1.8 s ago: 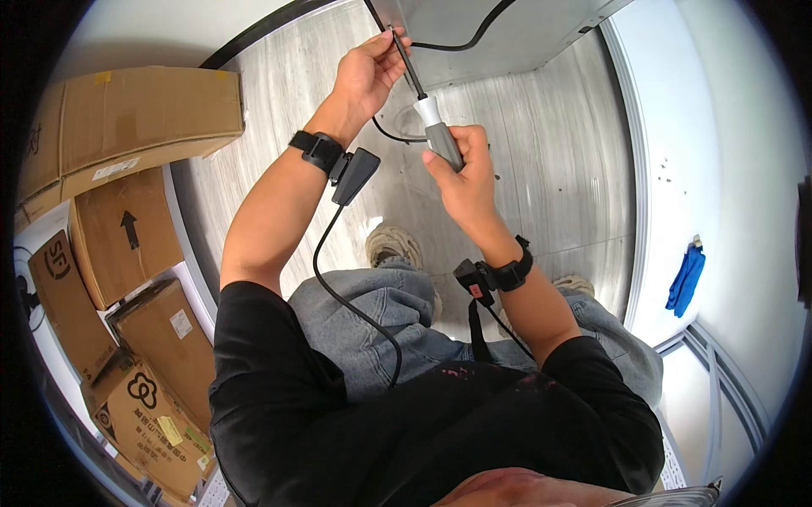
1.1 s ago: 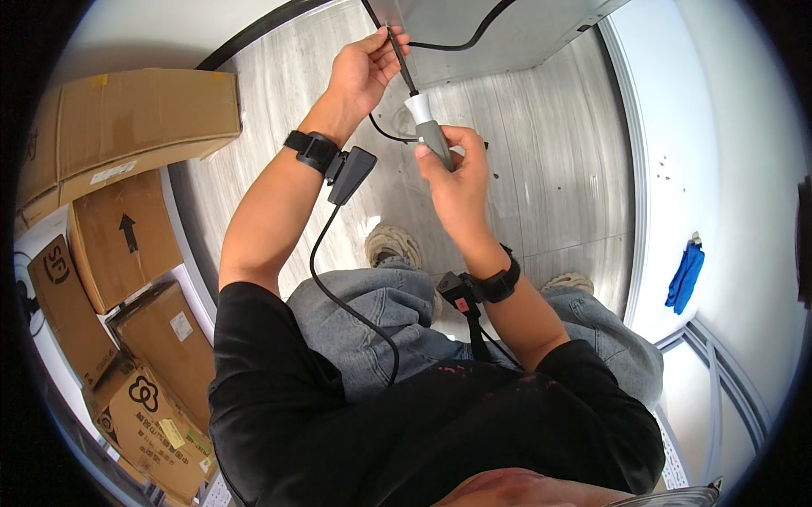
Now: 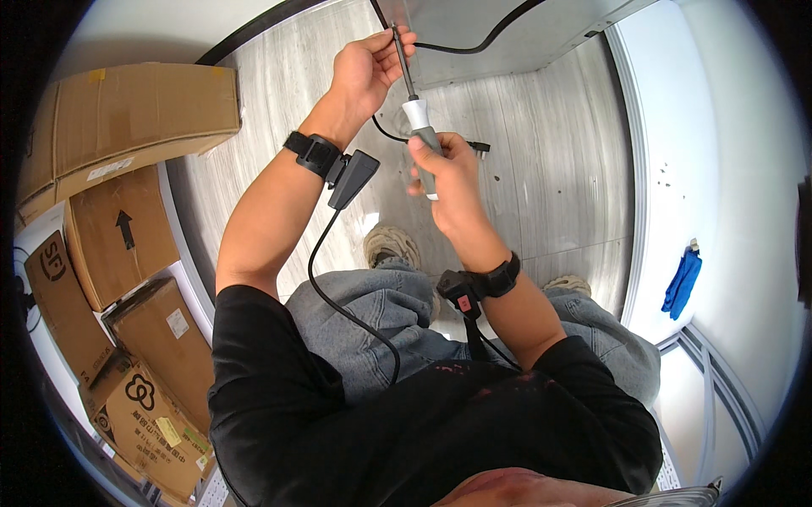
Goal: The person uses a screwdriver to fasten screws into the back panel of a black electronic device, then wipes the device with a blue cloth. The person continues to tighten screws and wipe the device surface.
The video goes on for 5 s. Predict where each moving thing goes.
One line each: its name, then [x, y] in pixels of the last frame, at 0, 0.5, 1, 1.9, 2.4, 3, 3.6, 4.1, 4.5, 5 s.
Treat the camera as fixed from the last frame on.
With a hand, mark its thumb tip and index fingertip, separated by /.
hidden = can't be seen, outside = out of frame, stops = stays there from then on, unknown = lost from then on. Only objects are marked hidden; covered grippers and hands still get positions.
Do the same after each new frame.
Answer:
gray and white screwdriver: [416, 114] [419, 113] [415, 112] [429, 110] [426, 109] [430, 112] [441, 128] [561, 107] [749, 197] [687, 242]
left hand: [385, 33]/[403, 29] [385, 33]/[403, 30] [386, 33]/[405, 30] [395, 36]/[410, 31] [390, 34]/[409, 30] [385, 34]/[405, 29] [385, 40]/[403, 33] [441, 88]/[458, 88] [578, 129]/[585, 133] [648, 181]/[647, 172]
right hand: [429, 129]/[414, 143] [428, 123]/[419, 138] [414, 127]/[414, 135] [427, 140]/[444, 130] [438, 122]/[435, 126] [431, 145]/[437, 126] [457, 173]/[463, 141] [603, 157]/[593, 113] [765, 228]/[757, 211] [684, 264]/[689, 252]

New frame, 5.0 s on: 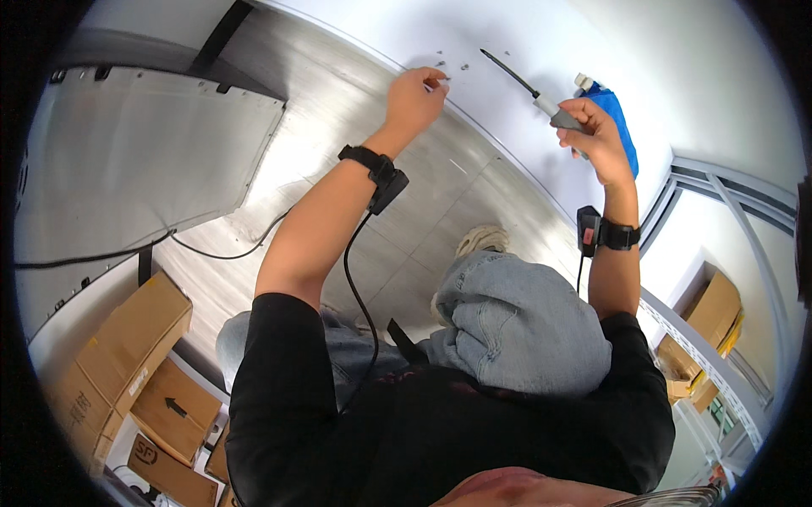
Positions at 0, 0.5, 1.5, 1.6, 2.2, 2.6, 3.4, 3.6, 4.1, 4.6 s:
gray and white screwdriver: [544, 104] [555, 115] [349, 112] [293, 137] [221, 239] [177, 263] [200, 270] [203, 266] [271, 239] [265, 235]
small metal screw: [447, 79] [432, 63] hidden hidden [181, 246] [135, 263] [168, 271] [170, 271] [219, 228] [219, 209]
left hand: [445, 89]/[441, 79] [426, 68]/[423, 58] [237, 163]/[241, 152] [208, 197]/[211, 184] [176, 245]/[182, 239] [128, 259]/[136, 257] [162, 268]/[169, 266] [165, 268]/[172, 266] [214, 228]/[220, 217] [213, 210]/[217, 199]
right hand: [561, 133]/[560, 110] [565, 145]/[568, 124] [391, 123]/[365, 98] [334, 138]/[307, 118] [244, 252]/[231, 231] [195, 277]/[186, 254] [217, 277]/[208, 260] [219, 271]/[210, 255] [285, 256]/[287, 239] [279, 254]/[281, 238]

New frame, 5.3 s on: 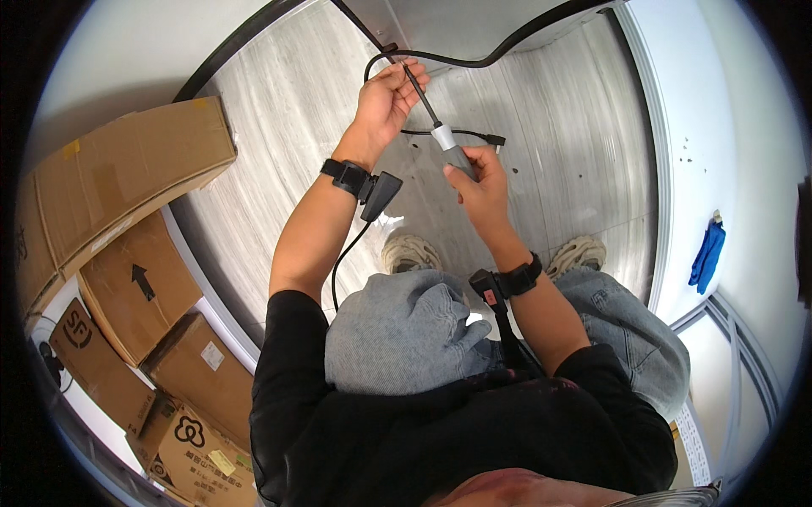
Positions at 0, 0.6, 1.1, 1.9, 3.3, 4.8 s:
right hand: [447, 171]/[458, 157] [445, 162]/[454, 152] [456, 151]/[456, 145] [447, 145]/[442, 156] [439, 145]/[435, 155] [446, 139]/[431, 152]

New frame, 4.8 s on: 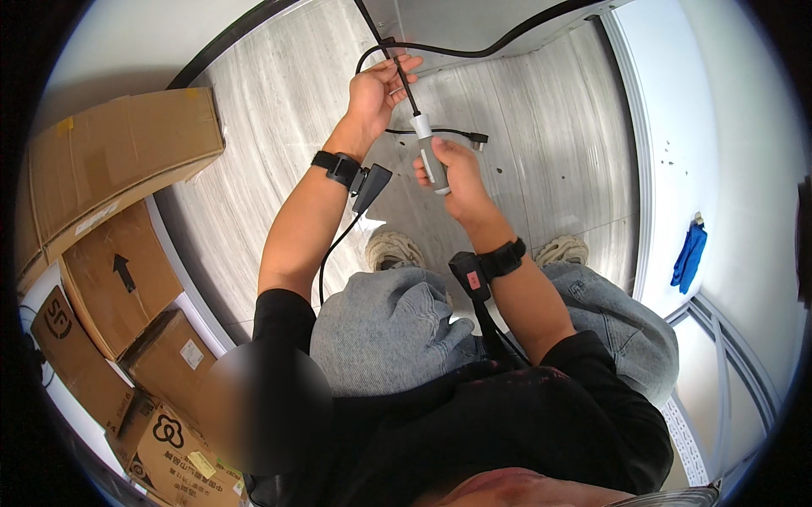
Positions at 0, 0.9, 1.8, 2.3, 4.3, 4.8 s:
gray and white screwdriver: [421, 125] [429, 147] [738, 169] [703, 206] [548, 112] [483, 101]
small metal screw: hidden hidden hidden hidden [463, 94] [428, 81]
left hand: [390, 63]/[407, 55] [392, 65]/[408, 58] [565, 90]/[563, 84] [644, 141]/[645, 131] [456, 91]/[468, 95] [423, 78]/[433, 83]
right hand: [437, 134]/[421, 147] [449, 158]/[428, 171] [755, 185]/[756, 206] [710, 220]/[696, 219] [566, 124]/[573, 113] [507, 119]/[508, 104]

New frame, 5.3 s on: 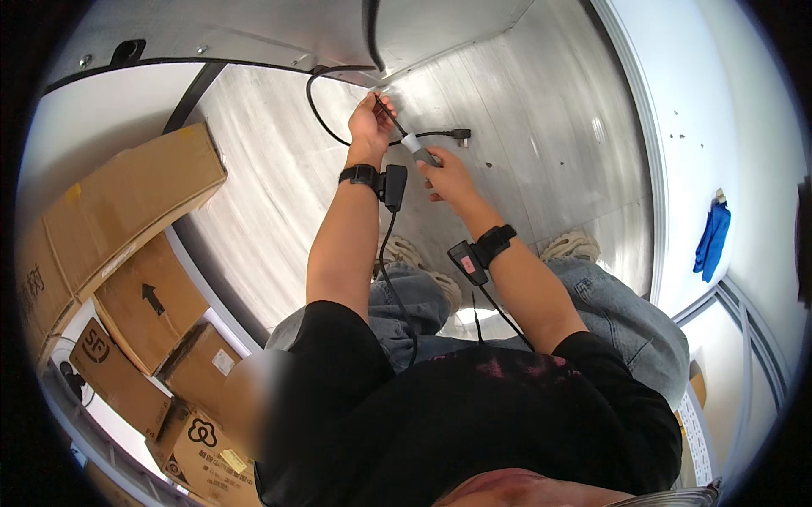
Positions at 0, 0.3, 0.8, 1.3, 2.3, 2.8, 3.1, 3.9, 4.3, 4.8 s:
gray and white screwdriver: [410, 142] [401, 137] [398, 137] [398, 136] [393, 136] [393, 135] [396, 135] stops
left hand: [369, 94]/[380, 93] [363, 92]/[373, 88] [363, 87]/[373, 85] [365, 87]/[373, 86] [369, 91]/[381, 85] [369, 94]/[384, 89] [372, 96]/[383, 92] [382, 101]/[395, 100] stops
right hand: [417, 162]/[424, 157] [411, 158]/[420, 155] [407, 157]/[412, 158] [407, 154]/[413, 156] [410, 153]/[404, 163] [412, 154]/[405, 163] [409, 155]/[413, 160] [409, 147]/[406, 159] [409, 138]/[406, 154] [407, 134]/[402, 155]

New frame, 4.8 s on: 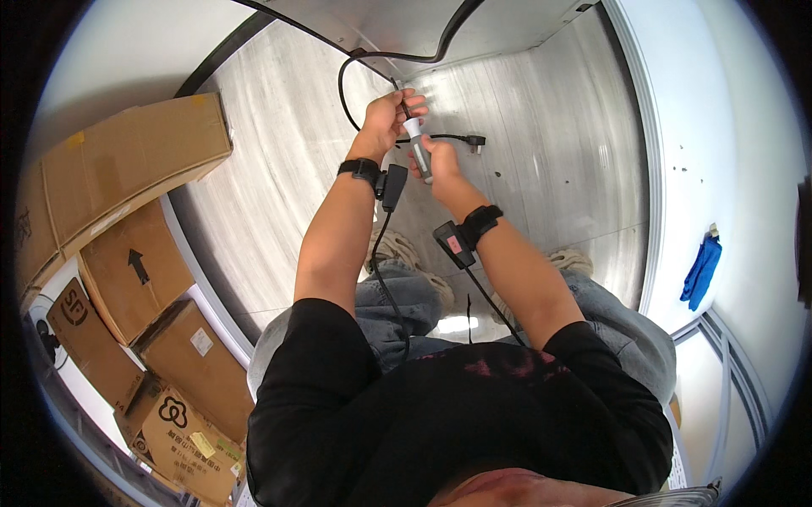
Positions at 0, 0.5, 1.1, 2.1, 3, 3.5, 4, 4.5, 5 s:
gray and white screwdriver: [412, 128] [410, 129] [413, 126] [408, 130] [637, 107] [725, 186] [709, 218] [669, 158] [613, 119]
small metal screw: hidden hidden hidden hidden hidden [662, 148] [670, 161] [634, 82] [557, 53]
left hand: [399, 94]/[412, 93] [397, 95]/[406, 94] [394, 92]/[403, 87] [406, 98]/[396, 80] [554, 74]/[552, 79] [653, 153]/[654, 143] [666, 162]/[666, 156] [631, 75]/[637, 85] [548, 47]/[559, 59]
right hand: [421, 134]/[414, 153] [418, 134]/[413, 149] [416, 140]/[417, 149] [416, 144]/[410, 153] [664, 139]/[658, 122] [722, 211]/[720, 199] [702, 240]/[703, 227] [674, 191]/[675, 173] [625, 152]/[623, 137]

